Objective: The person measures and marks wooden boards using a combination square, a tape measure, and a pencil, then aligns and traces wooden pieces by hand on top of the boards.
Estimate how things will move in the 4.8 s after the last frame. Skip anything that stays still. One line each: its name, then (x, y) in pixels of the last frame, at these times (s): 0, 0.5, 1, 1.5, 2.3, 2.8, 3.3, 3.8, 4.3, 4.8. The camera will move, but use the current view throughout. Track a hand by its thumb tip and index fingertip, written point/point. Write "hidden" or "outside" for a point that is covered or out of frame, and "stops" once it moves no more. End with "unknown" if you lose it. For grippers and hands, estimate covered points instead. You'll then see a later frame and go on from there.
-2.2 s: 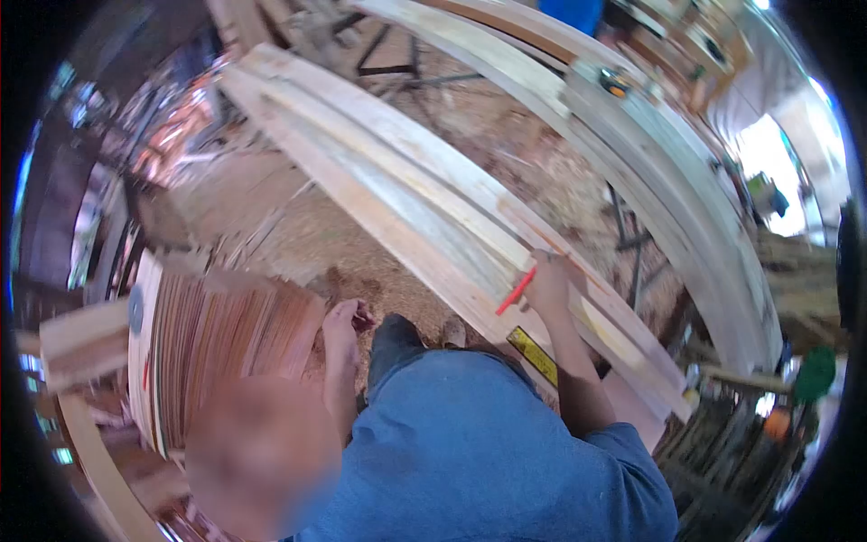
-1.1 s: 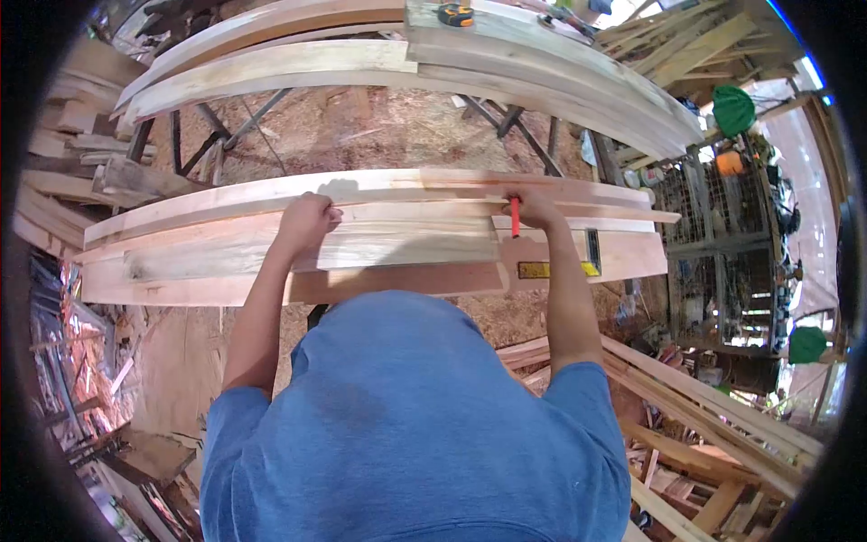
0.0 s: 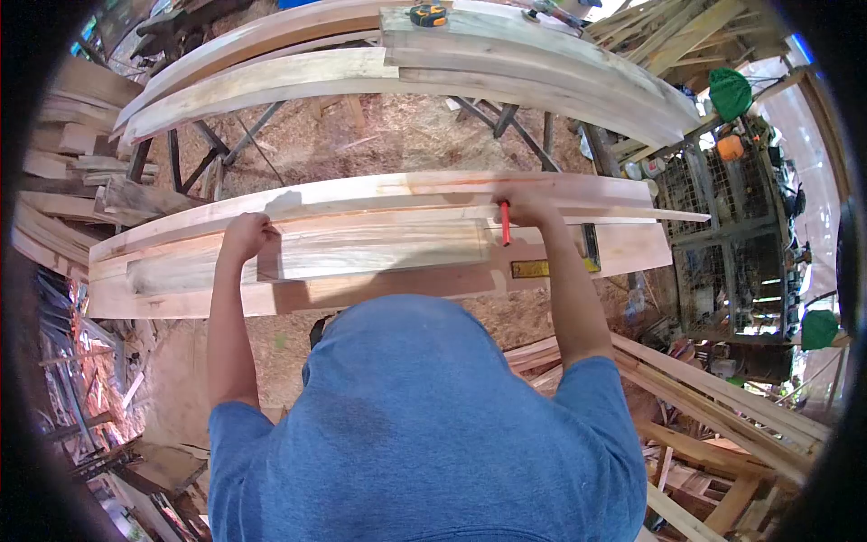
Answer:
red carpenter pencil: (505, 222) (491, 220) (496, 221) (503, 222) (506, 212) (506, 213) (518, 211) (512, 215) (504, 204) (561, 230)
long thin wooden strip: (420, 214) (424, 213) (401, 218) (355, 219) (329, 229) (317, 223) (325, 222) (318, 219) (331, 202) (399, 179)
left hand: (270, 235)/(267, 231) (283, 233)/(276, 231) (283, 236)/(275, 233) (274, 244)/(272, 238) (236, 246)/(231, 240) (242, 246)/(236, 237) (240, 246)/(235, 240) (242, 247)/(235, 239) (251, 223)/(245, 219) (279, 204)/(272, 195)
right hand: (496, 217)/(500, 209) (479, 216)/(484, 204) (487, 214)/(493, 202) (490, 225)/(497, 213) (488, 217)/(497, 208) (492, 215)/(494, 207) (498, 214)/(506, 208) (497, 218)/(500, 211) (491, 197)/(498, 190) (566, 226)/(581, 227)

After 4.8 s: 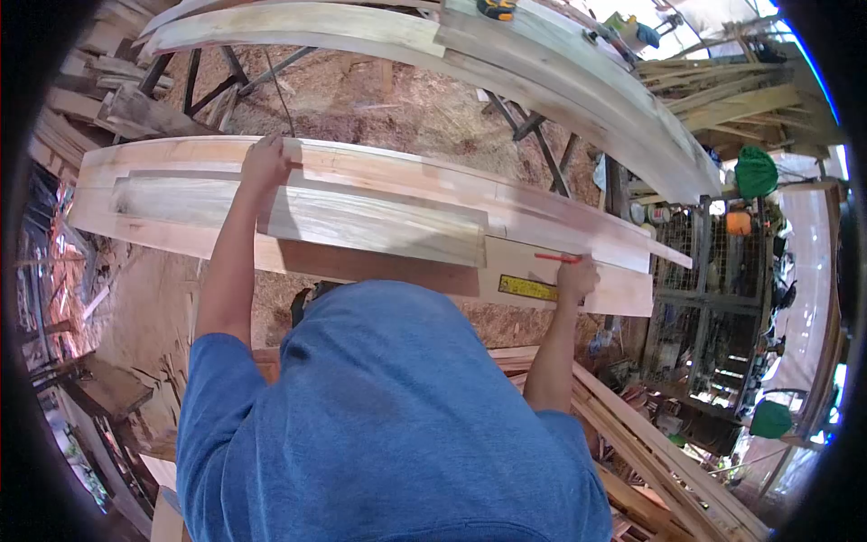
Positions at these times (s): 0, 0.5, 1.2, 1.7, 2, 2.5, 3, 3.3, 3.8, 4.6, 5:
red carpenter pencil: (558, 257) (578, 291) (315, 208) (376, 211) (375, 235) (334, 213) (297, 213) (302, 289) (316, 192) (336, 257) (269, 223)
yellow try square with black handle: (539, 290) (551, 299) (314, 174) (290, 194) (299, 222) (296, 223) (298, 223) (298, 225) (298, 226) (267, 214) (238, 212)
long thin wooden strip: (413, 161) (358, 148) stops
left hand: (285, 155)/(280, 143) (431, 243)/(426, 230) (283, 145)/(288, 126) (263, 168)/(258, 145) (285, 187)/(277, 157) (286, 186)/(271, 170) (286, 187)/(276, 166) (285, 185)/(277, 162) (285, 184)/(271, 169) (246, 178)/(244, 157) (221, 179)/(221, 158)
right hand: (564, 255)/(578, 260) (579, 297)/(595, 301) (314, 159)/(331, 161) (357, 190)/(338, 195) (348, 221)/(336, 229) (313, 204)/(314, 199) (288, 203)/(287, 198) (285, 278)/(284, 273) (303, 189)/(303, 183) (319, 243)/(321, 234) (257, 213)/(260, 201)

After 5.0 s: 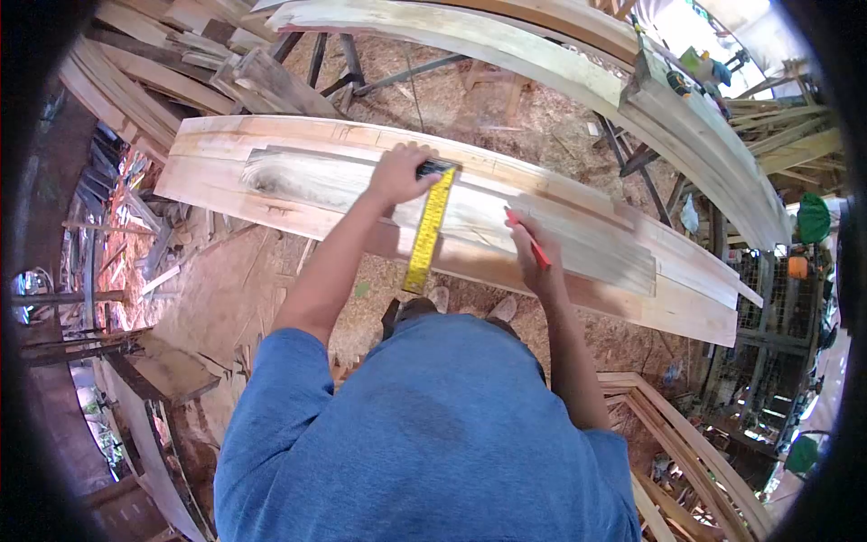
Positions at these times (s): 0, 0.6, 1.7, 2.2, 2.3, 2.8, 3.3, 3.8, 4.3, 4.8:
red carpenter pencil: (528, 238) (494, 207) (481, 215) (474, 235) (480, 213) (524, 259) (525, 258) (347, 230) (334, 199) (331, 219)
yellow try square with black handle: (431, 217) (451, 218) (449, 221) (450, 219) (449, 221) (447, 222) (322, 166) (303, 160) (324, 189) (330, 193)
left hand: (439, 179)/(432, 156) (455, 182)/(443, 164) (455, 182)/(445, 163) (454, 181)/(445, 160) (455, 183)/(446, 161) (457, 182)/(445, 158) (310, 134)/(291, 130) (289, 134)/(286, 121) (324, 154)/(323, 140) (319, 131)/(323, 144)
right hand: (518, 227)/(514, 215) (485, 201)/(483, 185) (472, 208)/(474, 191) (468, 222)/(469, 203) (472, 214)/(473, 197) (514, 253)/(505, 231) (513, 243)/(506, 239) (341, 207)/(341, 209) (324, 185)/(332, 179) (325, 208)/(332, 198)

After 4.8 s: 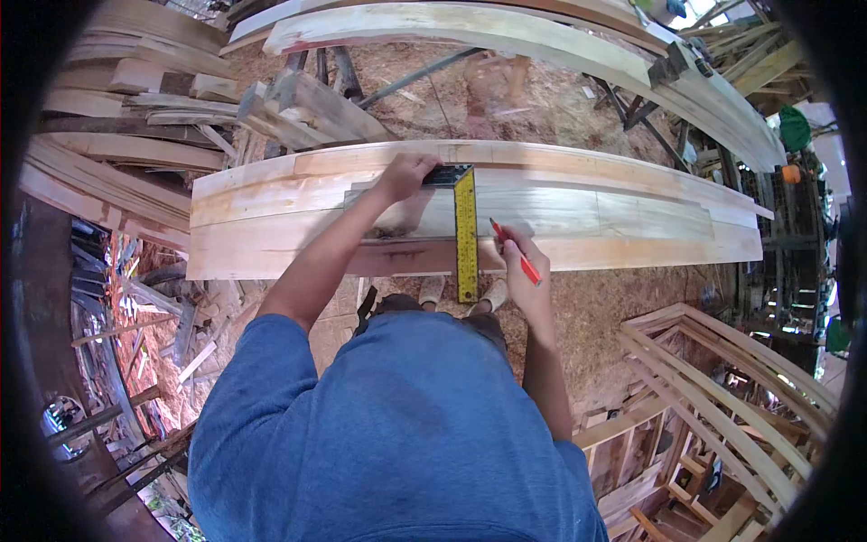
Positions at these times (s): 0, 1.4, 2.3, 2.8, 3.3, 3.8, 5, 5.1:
red carpenter pencil: (516, 252) (503, 229) (521, 267) (483, 253) (453, 237) (443, 239) (441, 247) (443, 233)
yellow try square with black handle: (466, 222) (467, 222) (468, 220) (405, 224) (419, 224) (419, 223) (402, 225) (384, 225)
left hand: (434, 157)/(435, 171) (453, 185)/(444, 170) (453, 188)/(445, 170) (387, 187)/(379, 166) (402, 188)/(395, 169) (403, 189)/(394, 170) (386, 189)/(375, 176) (371, 189)/(358, 176)
right hand: (509, 243)/(503, 229) (496, 222)/(492, 203) (513, 261)/(507, 247) (474, 250)/(471, 233) (444, 236)/(444, 213) (435, 240)/(439, 214) (433, 246)/(432, 224) (435, 232)/(433, 209)

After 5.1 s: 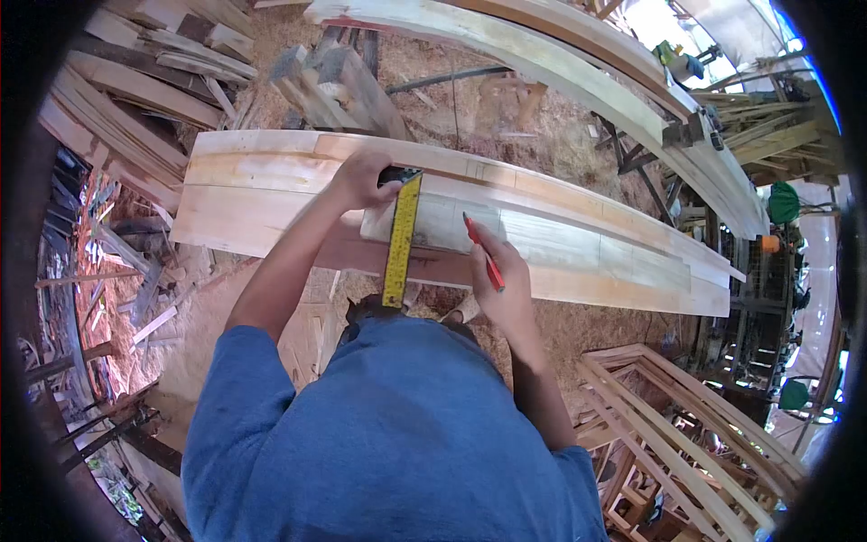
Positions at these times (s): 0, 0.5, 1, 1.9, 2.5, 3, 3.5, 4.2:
red carpenter pencil: (484, 252) (466, 233) (470, 221) (454, 225) (472, 288) (553, 323) (589, 362) (588, 371)
yellow try square with black handle: (404, 226) (425, 233) (428, 231) (428, 232) (431, 235) (550, 274) (605, 329) (601, 345)
thick greyish wooden plank: (539, 237) (539, 237) (539, 237) (539, 237) (539, 237) (539, 237) (549, 242) (539, 265)
left hand: (399, 188)/(387, 171) (425, 193)/(413, 174) (428, 193)/(419, 173) (431, 193)/(427, 171) (434, 192)/(430, 171) (471, 214)/(462, 181) (391, 248)/(424, 186) (404, 256)/(413, 227)
right hand: (477, 249)/(476, 226) (463, 231)/(462, 209) (464, 218)/(465, 200) (450, 223)/(453, 198) (472, 283)/(471, 268) (548, 307)/(539, 306) (589, 341)/(578, 343) (586, 352)/(578, 350)

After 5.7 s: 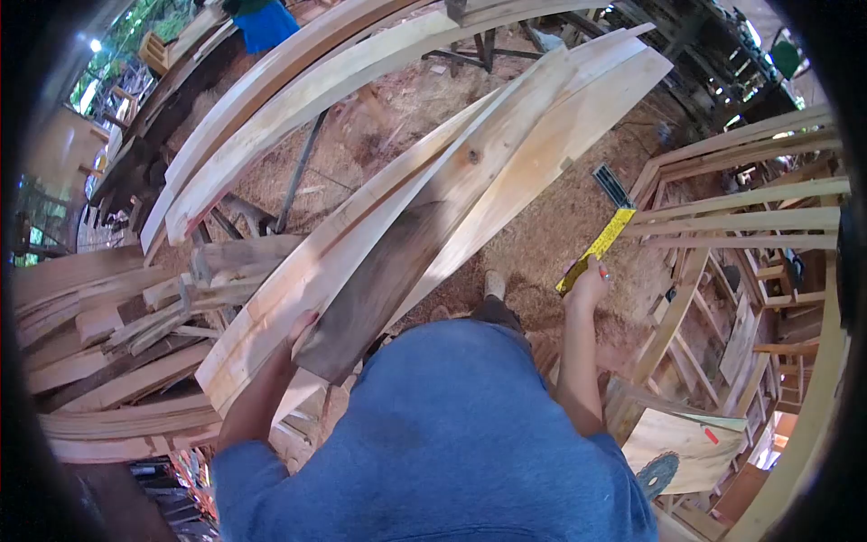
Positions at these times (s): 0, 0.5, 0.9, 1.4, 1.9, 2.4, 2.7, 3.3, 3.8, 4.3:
red carpenter pencil: (603, 274) (591, 257) (572, 260) (570, 263) (518, 246) (486, 266) (481, 262) (503, 244) (503, 243) (473, 262)
yellow try square with black handle: (608, 236) (593, 222) (570, 222) (566, 226) (493, 201) (452, 230) (443, 233) (475, 206) (476, 203) (443, 230)
thick greyish wooden plank: (454, 183) (442, 192) (442, 174) (417, 194) (411, 222) (431, 211) (449, 197) (434, 205) (449, 201) (464, 210)
left hand: (323, 310)/(335, 320) (326, 326)/(333, 321) (315, 308)/(290, 245) (328, 298)/(299, 275) (340, 306)/(306, 293) (360, 281)/(338, 269) (366, 256)/(351, 245) (331, 308)/(299, 291) (343, 321)/(308, 309) (342, 306)/(317, 291)
right hand: (592, 254)/(591, 262) (579, 243)/(577, 250) (559, 244)/(559, 251) (556, 250)/(554, 255) (496, 234)/(494, 239) (463, 264)/(465, 264) (463, 262)/(464, 263) (483, 237)/(482, 242) (488, 235)/(488, 238) (459, 256)/(463, 257)

